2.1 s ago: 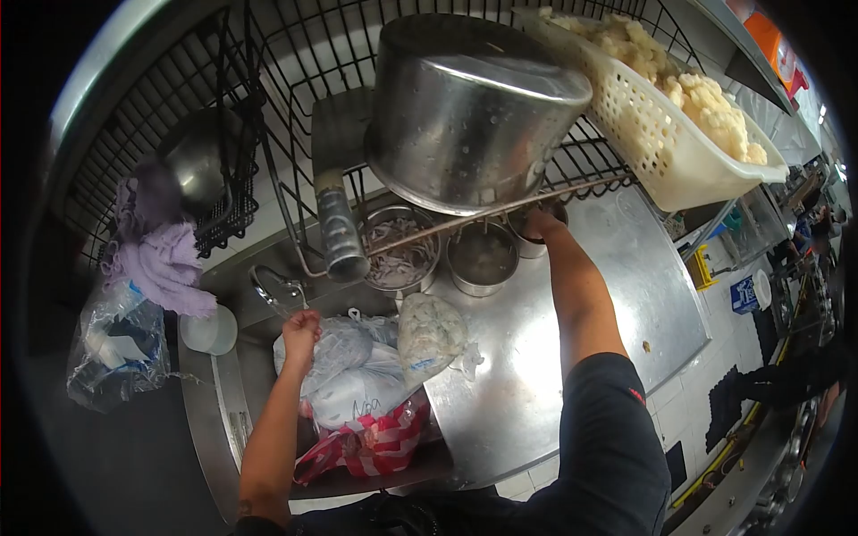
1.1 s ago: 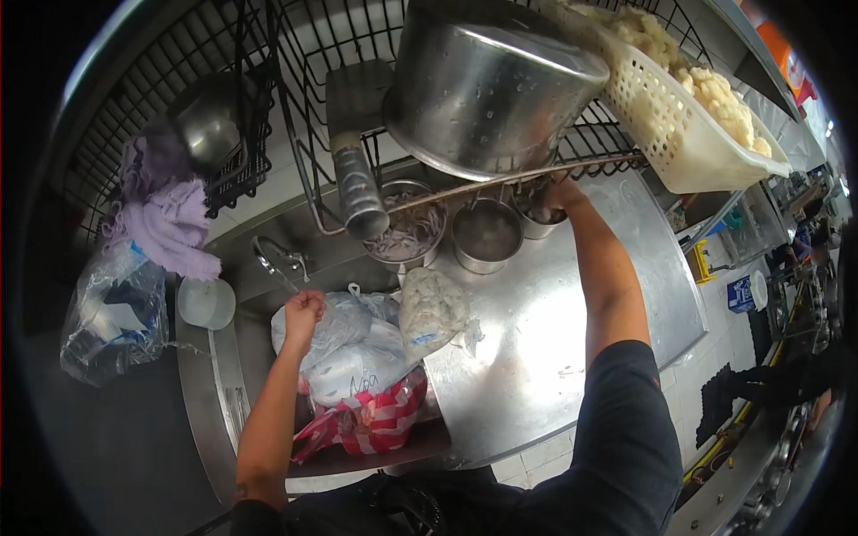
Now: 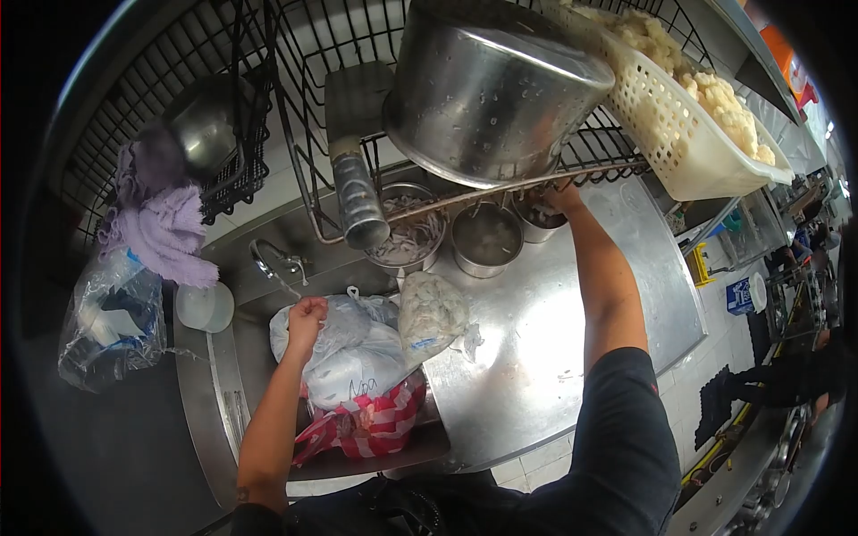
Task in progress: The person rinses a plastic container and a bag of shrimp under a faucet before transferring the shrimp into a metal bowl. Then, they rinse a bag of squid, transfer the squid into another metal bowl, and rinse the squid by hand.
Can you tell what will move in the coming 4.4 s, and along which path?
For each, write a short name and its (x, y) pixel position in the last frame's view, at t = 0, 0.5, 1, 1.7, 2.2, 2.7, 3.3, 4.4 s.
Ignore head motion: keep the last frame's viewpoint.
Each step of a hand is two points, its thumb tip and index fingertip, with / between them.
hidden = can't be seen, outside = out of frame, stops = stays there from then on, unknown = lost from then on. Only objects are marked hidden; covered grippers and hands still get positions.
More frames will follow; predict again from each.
small steel pot of shrimp: (540, 218) (540, 218) (540, 218) (540, 218) (540, 218) (543, 209) (525, 294) (321, 341)
left hand: (322, 308)/(326, 303) (318, 310)/(321, 307) (317, 309)/(320, 304) (320, 294)/(323, 292) (317, 291)/(319, 292) (290, 270)/(298, 279) (320, 326)/(326, 330) (307, 350)/(299, 365)
right hand: (534, 192)/(547, 177) (525, 206)/(529, 195) (536, 186)/(540, 175) (530, 207)/(525, 199) (529, 193)/(540, 172) (567, 235)/(569, 223) (564, 304)/(560, 303) (302, 352)/(305, 318)

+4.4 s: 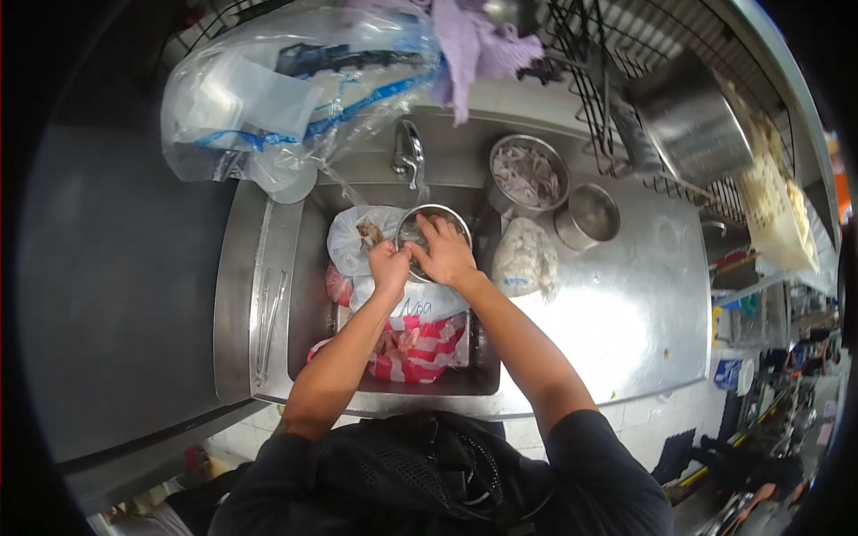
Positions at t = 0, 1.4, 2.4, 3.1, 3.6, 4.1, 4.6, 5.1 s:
small steel pot of shrimp: (433, 243) (443, 278) (424, 238) (431, 207) (422, 208) (426, 239) (436, 283) (454, 280)
left hand: (410, 247)/(399, 259) (472, 308)/(466, 309) (402, 243)/(394, 244) (407, 223)/(397, 226) (400, 223)/(396, 227) (416, 251)/(411, 254) (462, 315)/(462, 310) (494, 328)/(501, 320)
right hand: (412, 247)/(425, 215) (433, 294)/(440, 265) (417, 258)/(417, 223) (423, 229)/(411, 194) (413, 220)/(408, 193) (416, 253)/(429, 221) (426, 301)/(433, 284) (426, 310)/(435, 291)

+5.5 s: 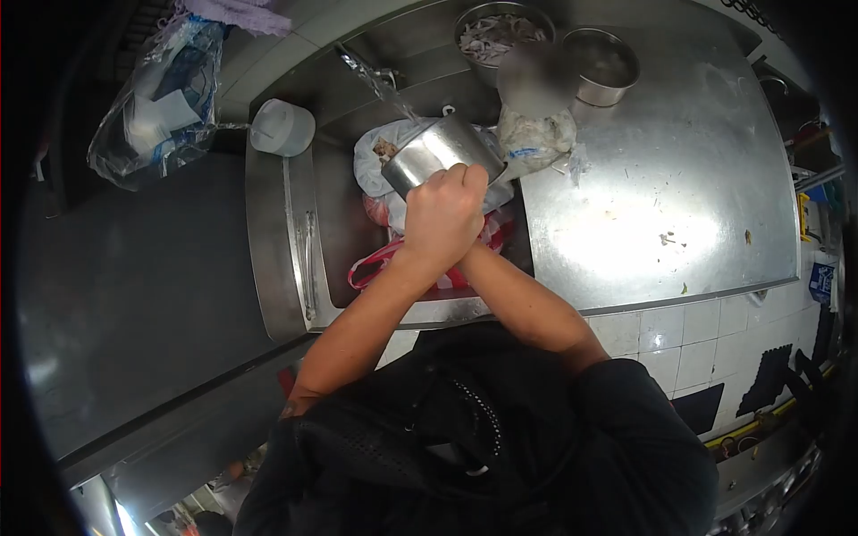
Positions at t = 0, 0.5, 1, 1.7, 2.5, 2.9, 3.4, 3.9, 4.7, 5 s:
small steel pot of shrimp: (440, 161) (408, 190) (344, 325) (332, 360) (578, 440) (644, 404) (716, 378) (766, 449) (753, 421) (771, 449)
metal tongs: (308, 264) (308, 264) (308, 264) (343, 237) (596, 450) (603, 476) (661, 481) (720, 519) hidden hidden
left hand: (469, 192)/(468, 190) (410, 217)/(402, 220) (342, 348)/(334, 354) (323, 377)/(318, 369) (549, 439)/(558, 428) (622, 405)/(626, 396) (708, 375)/(706, 371) (763, 449)/(767, 443) (743, 435)/(742, 436) (759, 463)/(759, 464)
right hand: (419, 204)/(433, 181) (392, 216)/(401, 182) (305, 284)/(302, 277) (339, 286)/(338, 269) (583, 460)/(579, 456) (601, 484)/(599, 483) (661, 494)/(657, 493) (714, 526)/(714, 522) (760, 493)/(761, 489) (762, 431)/(761, 424)

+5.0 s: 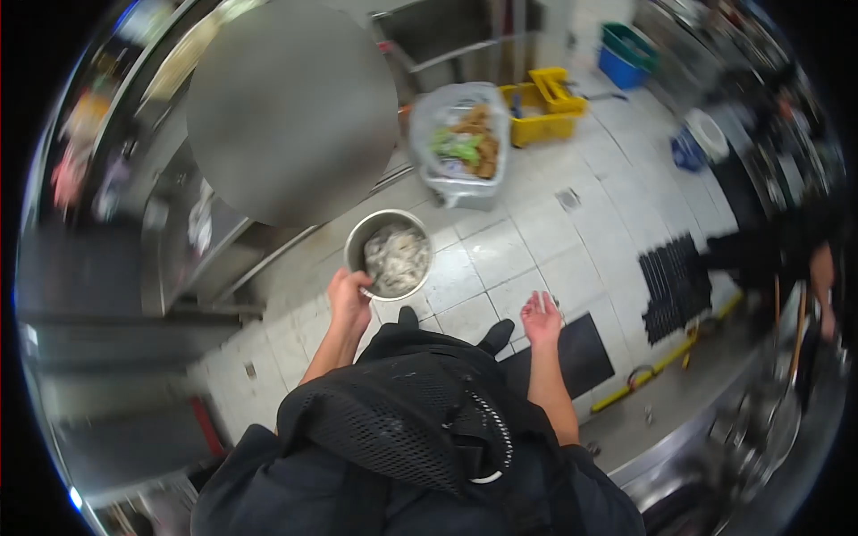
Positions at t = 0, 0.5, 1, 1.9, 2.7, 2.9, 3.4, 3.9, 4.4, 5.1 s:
small steel pot of shrimp: (387, 255) (294, 264) (227, 250) (164, 218) (178, 187) (179, 186) (170, 188) (166, 201) (160, 201) (147, 197)
left hand: (367, 279)/(354, 277) (290, 287)/(284, 290) (226, 268)/(221, 275) (167, 228)/(166, 231) (174, 197)/(170, 199) (172, 195)/(169, 199) (169, 197)/(165, 200) (161, 206)/(159, 207) (160, 207)/(156, 206) (148, 205)/(145, 204)
right hand: (550, 298)/(545, 292) (393, 215)/(395, 210) (256, 216)/(258, 214) (165, 213)/(163, 209) (175, 195)/(177, 187) (178, 196)/(181, 184) (170, 186)/(172, 179) (170, 209)/(175, 195) (165, 207)/(169, 203) (152, 206)/(150, 207)

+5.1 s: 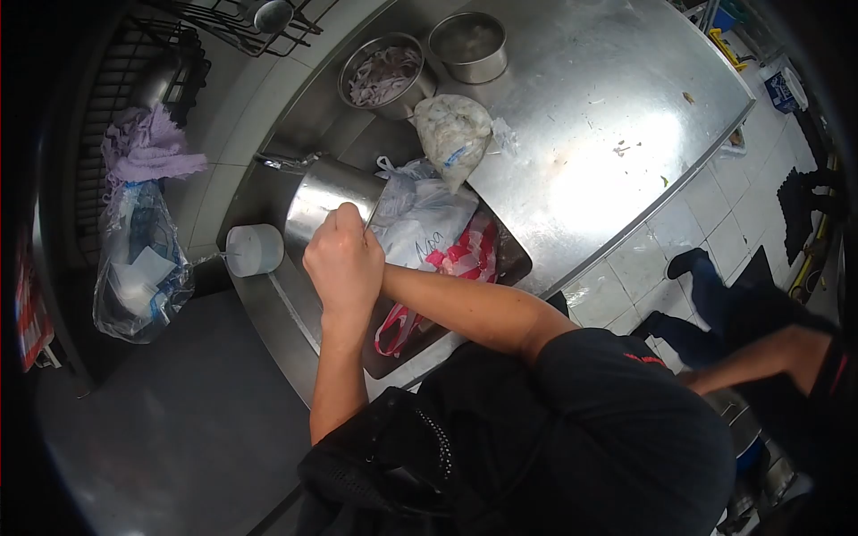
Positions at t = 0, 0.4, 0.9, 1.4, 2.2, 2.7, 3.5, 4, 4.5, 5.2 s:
small steel pot of shrimp: (332, 206) (330, 205) (322, 206) (330, 205) (336, 202) (497, 224) (572, 232) stops
small steel pot of pale seafood in water: (468, 47) (468, 47) (468, 47) (468, 47) (468, 47) (468, 47) (468, 47) (470, 54) (383, 162) (366, 215)
left hand: (360, 229)/(354, 229) (357, 228)/(351, 227) (352, 227)/(348, 229) (361, 231)/(356, 230) (371, 228)/(369, 229) (461, 250)/(450, 254) (317, 151)/(327, 164) (307, 161)/(318, 173) (356, 177)/(347, 192) (354, 228)/(350, 234)
right hand: (333, 232)/(327, 235) (347, 227)/(348, 236) unknown

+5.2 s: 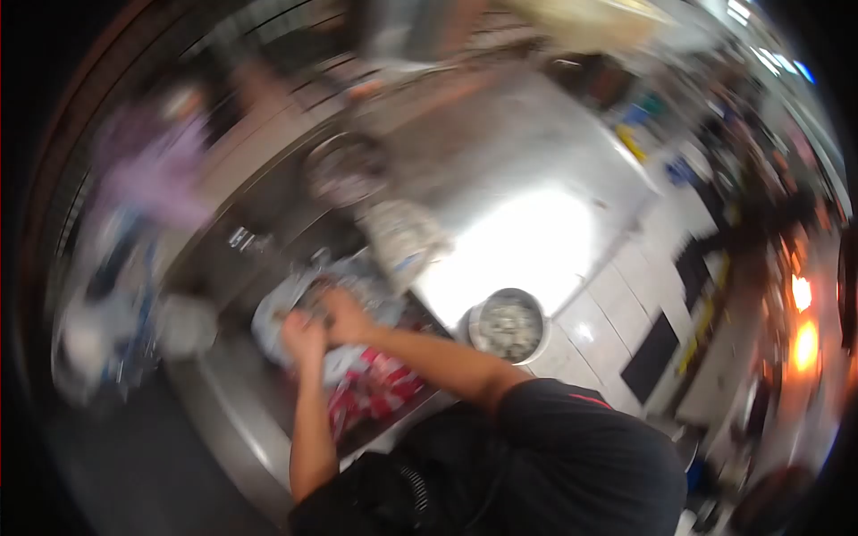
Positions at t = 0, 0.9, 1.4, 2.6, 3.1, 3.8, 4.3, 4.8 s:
small steel pot of pale seafood in water: (322, 308) (312, 289) (307, 282) (285, 265) (321, 309) (333, 311) (347, 295) (356, 296)
left hand: (313, 320)/(309, 326) (332, 285)/(323, 282) (338, 285)/(331, 281) (277, 291)/(269, 300) (321, 316)/(316, 320) (365, 324)/(362, 322) (374, 317)/(377, 316) unknown
right hand: (318, 329)/(316, 291) (295, 303)/(298, 283) (291, 304)/(297, 278) (283, 273)/(273, 249) (319, 321)/(326, 288) (328, 324)/(325, 323) (383, 317)/(378, 322) (384, 317)/(380, 319)

